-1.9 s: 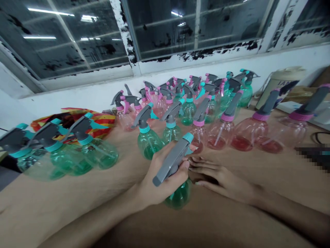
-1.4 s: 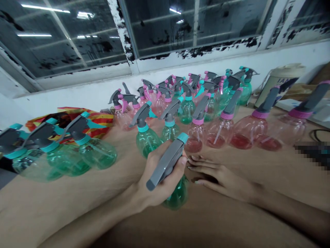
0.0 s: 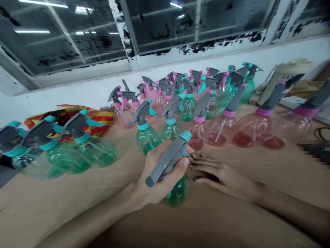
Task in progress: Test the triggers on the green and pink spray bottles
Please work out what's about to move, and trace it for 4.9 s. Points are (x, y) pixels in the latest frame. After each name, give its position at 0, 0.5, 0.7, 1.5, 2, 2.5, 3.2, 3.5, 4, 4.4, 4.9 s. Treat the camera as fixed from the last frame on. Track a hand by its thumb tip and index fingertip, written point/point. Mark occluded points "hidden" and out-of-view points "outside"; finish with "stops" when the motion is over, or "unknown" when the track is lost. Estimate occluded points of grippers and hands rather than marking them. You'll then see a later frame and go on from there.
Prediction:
left hand: (185, 158)/(191, 153) (183, 160)/(185, 159) (182, 162)/(186, 158) (184, 164)/(187, 157) (183, 159)/(186, 156) (182, 161)/(184, 158) unknown

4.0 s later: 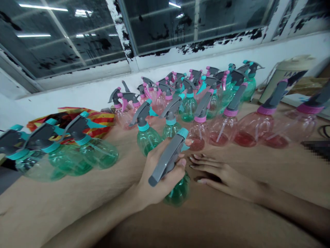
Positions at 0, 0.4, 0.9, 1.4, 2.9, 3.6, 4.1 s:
green spray bottle with grey trigger head: (174, 178) (174, 178) (173, 181) hidden (117, 156) (122, 146) (122, 145)
green spray bottle with grey trigger head: (147, 136) (147, 136) (147, 136) (147, 136) (147, 136) (147, 136) (136, 139)
left hand: (184, 161)/(192, 154) (184, 160)/(192, 150) (185, 158)/(187, 161) unknown
right hand: (202, 183)/(190, 166) (202, 183)/(190, 166) (202, 183)/(190, 166) (201, 183)/(189, 166) (201, 184)/(191, 168) (157, 161)/(158, 147) (141, 145)/(155, 125)

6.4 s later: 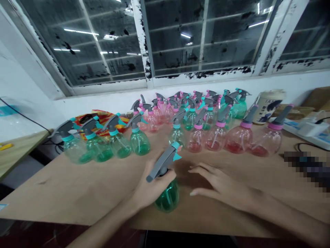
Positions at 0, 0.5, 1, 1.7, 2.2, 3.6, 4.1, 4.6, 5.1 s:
green spray bottle with grey trigger head: (166, 185) (173, 168) (176, 163) (177, 161) (176, 160) stops
left hand: (172, 170)/(179, 159) (178, 156)/(172, 160) (182, 152)/(186, 149) (185, 153)/(188, 151) (182, 150)/(179, 152) (182, 148)/(184, 148) (181, 149)/(181, 147) (180, 150)/(184, 146) (179, 151)/(170, 154)
right hand: (193, 194)/(188, 174) (193, 181)/(187, 163) (193, 179)/(187, 163) (196, 179)/(188, 162) stops

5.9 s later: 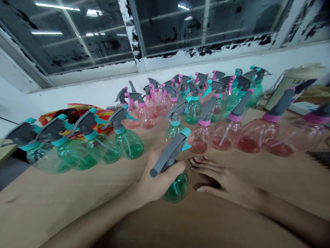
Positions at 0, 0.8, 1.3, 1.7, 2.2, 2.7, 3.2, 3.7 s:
green spray bottle with grey trigger head: (174, 176) (174, 176) (175, 178) (167, 176) (149, 147) (152, 138) stops
left hand: (180, 162)/(172, 163) (183, 155)/(188, 157) (190, 171)/(178, 145) (173, 180)/(163, 162) (155, 148)/(144, 136) (155, 138)/(148, 128) (156, 137)/(149, 126) (162, 150)/(159, 139)

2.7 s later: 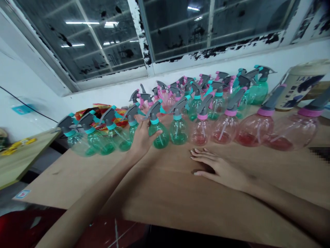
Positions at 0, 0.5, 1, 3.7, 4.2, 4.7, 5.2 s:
green spray bottle with grey trigger head: (178, 127) (178, 127) (178, 127) (178, 127) (171, 172) (173, 174) (178, 172)
left hand: (160, 130)/(155, 122) (161, 129)/(155, 120) (164, 138)/(162, 129) (150, 177)/(154, 137) (169, 165)/(181, 144) (175, 157)/(187, 149) (181, 154)/(193, 144)
right hand: (197, 174)/(190, 156) (198, 174)/(190, 157) (196, 174)/(190, 156) (208, 163)/(217, 142) (199, 172)/(196, 161) (194, 167)/(191, 158) (194, 167)/(191, 158)

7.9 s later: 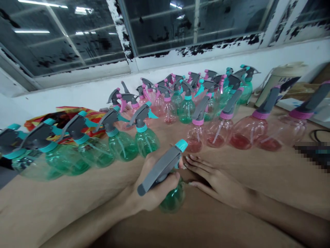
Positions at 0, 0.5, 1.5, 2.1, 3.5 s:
left hand: (177, 172)/(183, 170) (177, 167)/(183, 161) unknown

